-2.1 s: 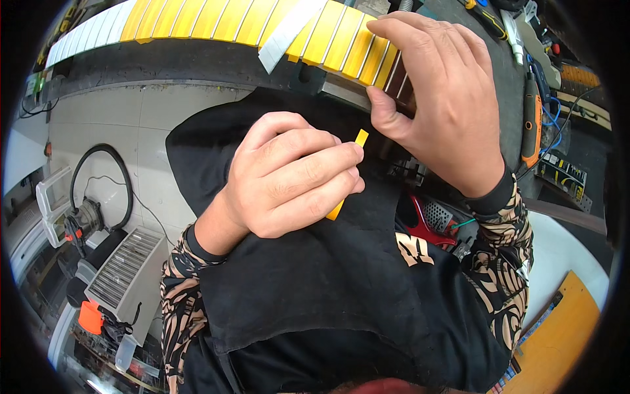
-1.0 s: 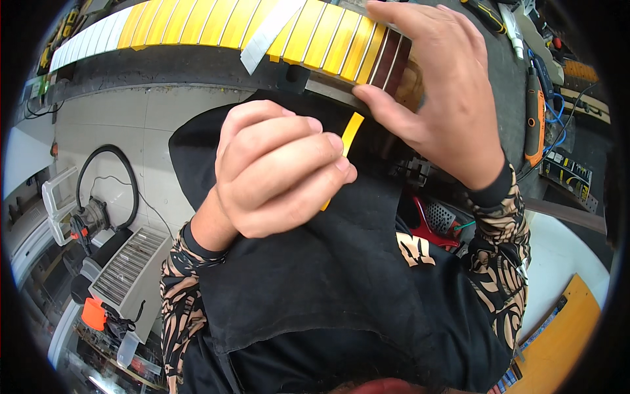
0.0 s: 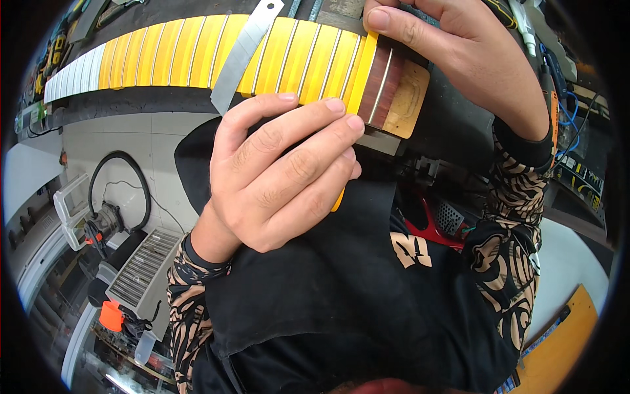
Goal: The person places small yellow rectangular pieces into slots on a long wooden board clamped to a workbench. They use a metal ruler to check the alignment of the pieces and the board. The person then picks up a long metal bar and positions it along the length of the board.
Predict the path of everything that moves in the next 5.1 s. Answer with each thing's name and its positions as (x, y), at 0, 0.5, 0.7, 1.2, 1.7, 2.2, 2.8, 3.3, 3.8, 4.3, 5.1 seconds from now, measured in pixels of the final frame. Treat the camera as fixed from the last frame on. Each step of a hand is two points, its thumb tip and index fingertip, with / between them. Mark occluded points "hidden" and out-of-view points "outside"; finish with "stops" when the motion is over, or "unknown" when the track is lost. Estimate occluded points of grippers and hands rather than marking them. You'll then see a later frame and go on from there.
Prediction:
roll of narrow yellow masking tape: (340, 195) (337, 200) (336, 200) (336, 202) (339, 203) (339, 206) (338, 209) (337, 205) (342, 198) (341, 185) (341, 187)
left hand: (348, 164)/(344, 152) (353, 172)/(349, 155) (353, 171)/(350, 153) (354, 172)/(350, 154) (356, 174)/(352, 155) (356, 176)/(354, 155) (355, 177)/(352, 160) (351, 168)/(341, 159) (354, 164)/(346, 152) (356, 154)/(346, 138) (349, 156)/(343, 144)
right hand: (370, 22)/(380, 25) (371, 28)/(383, 29) (373, 29)/(383, 28) (373, 29)/(381, 26) (370, 29)/(378, 26) (379, 31)/(384, 28) (373, 29)/(376, 27) (378, 33)/(379, 27) (389, 34)/(405, 34) (416, 46)/(410, 34) (387, 27)/(379, 30)

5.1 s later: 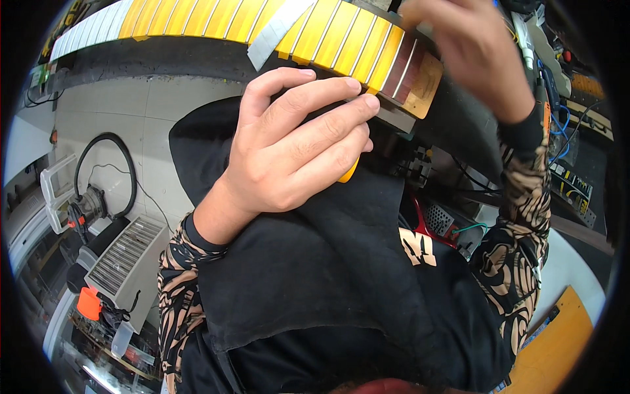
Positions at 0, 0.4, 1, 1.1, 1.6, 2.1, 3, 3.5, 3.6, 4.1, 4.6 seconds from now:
roll of narrow yellow masking tape: (349, 171) (347, 178) (372, 99) (371, 101) (365, 110) (371, 147) (333, 199) (367, 147) (373, 145) (380, 109) (360, 188)
silver snap-off knife blade: (279, 28) (280, 38) (423, 106) (415, 108) (403, 102) (316, 14) (284, 21) stops
left hand: (359, 140)/(356, 127) (356, 148)/(357, 136) (361, 145)/(364, 135) (360, 148)/(365, 138) (364, 156)/(369, 148) (371, 185)/(374, 179) (355, 177)/(348, 164) (365, 161)/(377, 175) (381, 169)/(388, 174) (364, 155)/(364, 145) (365, 158)/(364, 147)
right hand: (411, 21)/(403, 22) (318, 10)/outside (450, 111)/(415, 78) (449, 124)/(418, 96) (444, 129)/(409, 106) outside (402, 90)/(411, 23) (407, 137)/(403, 98) (410, 126)/(414, 109) (414, 34)/(423, 36) (416, 33)/(425, 34)

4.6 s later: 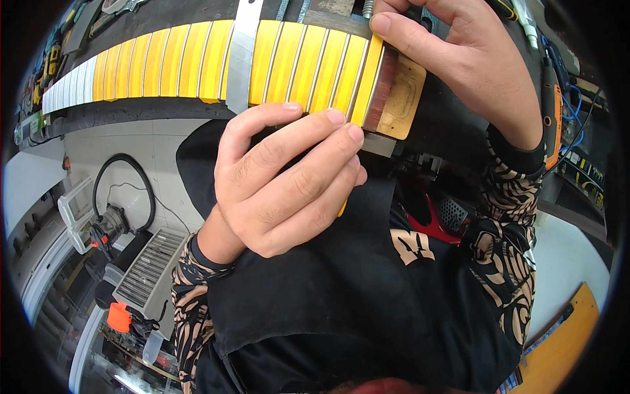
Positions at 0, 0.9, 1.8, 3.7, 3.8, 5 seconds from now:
roll of narrow yellow masking tape: (344, 205) (340, 205) (346, 207) (356, 111) (356, 111) (360, 115)
silver snap-off knife blade: (242, 51) (242, 51) (242, 51) (242, 51) (242, 51) (379, 64)
left hand: (351, 170)/(346, 162) (353, 171)/(346, 159) (360, 174)/(354, 158) (341, 154)/(339, 154) (341, 154)/(338, 154) (344, 159)/(346, 151)
right hand: (386, 29)/(397, 28) (383, 33)/(395, 30) (390, 50)/(403, 45) (396, 84)/(366, 74) (397, 82)/(369, 73) (429, 84)/(362, 53)

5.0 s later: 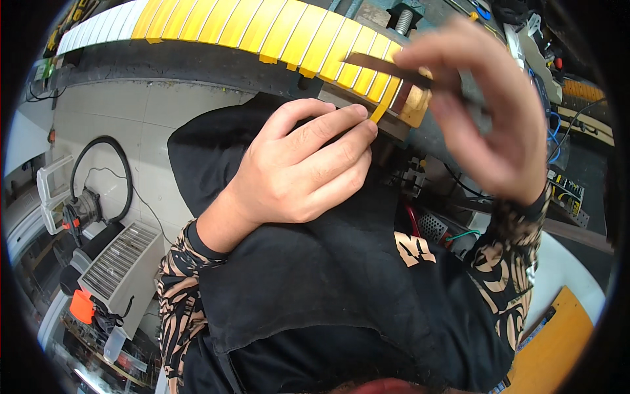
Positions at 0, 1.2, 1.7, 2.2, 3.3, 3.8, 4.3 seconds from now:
roll of narrow yellow masking tape: (375, 118) (375, 135) (371, 155) (338, 203) (368, 167) (389, 125) (382, 119)
silver snap-off knife blade: (408, 74) (403, 125) (324, 22) (293, 35) stops
left hand: (354, 156)/(359, 147) (360, 179)/(369, 168) (362, 190)/(367, 183) (343, 184)/(344, 172) (350, 183)/(372, 186) (365, 159)/(377, 152) (364, 158)/(369, 149)
right hand: (442, 97)/(403, 61) (432, 144)/(406, 119) outside (392, 79)/(392, 6) (400, 135)/(403, 81) (417, 63)/(424, 60) (412, 50)/(418, 52)

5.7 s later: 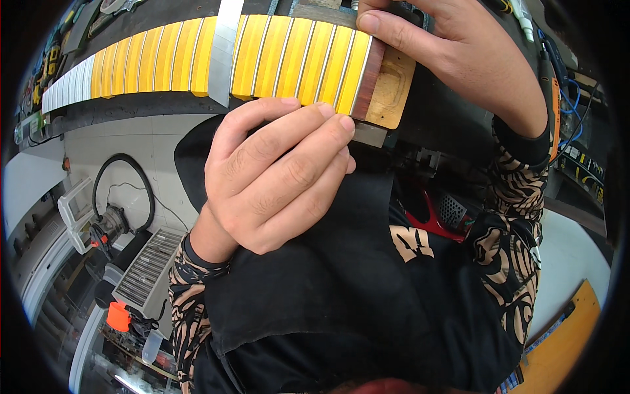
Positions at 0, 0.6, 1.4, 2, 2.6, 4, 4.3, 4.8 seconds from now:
roll of narrow yellow masking tape: (345, 112) (342, 113) (345, 108) (335, 186) (333, 185) (348, 112) (349, 114) (349, 124)
silver snap-off knife blade: (224, 47) (224, 47) (224, 47) (224, 47) (224, 47) (380, 108) (394, 116) (382, 114)
left hand: (342, 157)/(335, 151) (340, 156)/(334, 151) (341, 154)/(340, 145) (340, 148)/(332, 144) (341, 147)/(337, 137) (335, 156)/(334, 149) (345, 160)/(342, 150) (346, 171)/(346, 165)
right hand: (370, 25)/(380, 17) (363, 23)/(373, 14) (373, 28)/(386, 28) (389, 21)/(390, 16) (354, 75)/(354, 80) (426, 109)/(368, 79) (428, 137)/(384, 118) (419, 127)/(378, 114)

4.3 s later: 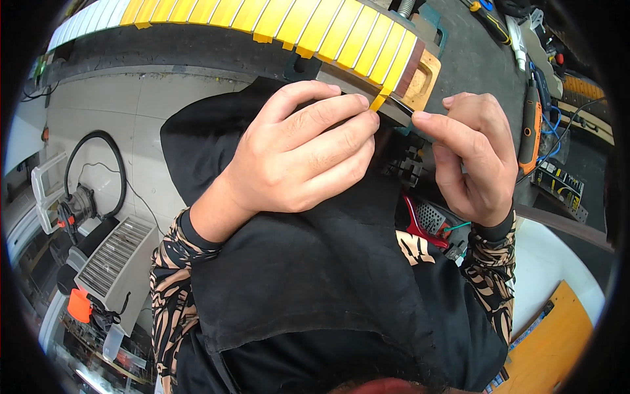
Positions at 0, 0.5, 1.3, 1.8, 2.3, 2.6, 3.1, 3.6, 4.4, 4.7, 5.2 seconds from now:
roll of narrow yellow masking tape: (375, 107) (373, 117) (352, 136) (344, 200) (371, 152) (387, 141) (385, 110) (368, 189) (365, 193) (362, 194) (368, 193)
silver snap-off knife blade: (415, 114) (403, 112) (286, 19) stops
left hand: (361, 150)/(366, 138) (361, 160)/(368, 152) (348, 172)/(347, 167) (359, 174)/(361, 162) (355, 168)/(373, 175) (370, 160)/(388, 161) (372, 155)/(376, 139) (377, 162)/(379, 143) stops
right hand: (438, 138)/(415, 112) (430, 129)/(407, 109) (358, 8)/outside (410, 105)/(410, 34) (405, 129)/(408, 87) (415, 98)/(430, 95) (412, 30)/(421, 35) (412, 34)/(420, 41) (409, 35)/(420, 39) (411, 38)/(420, 40) (423, 43)/(431, 43)

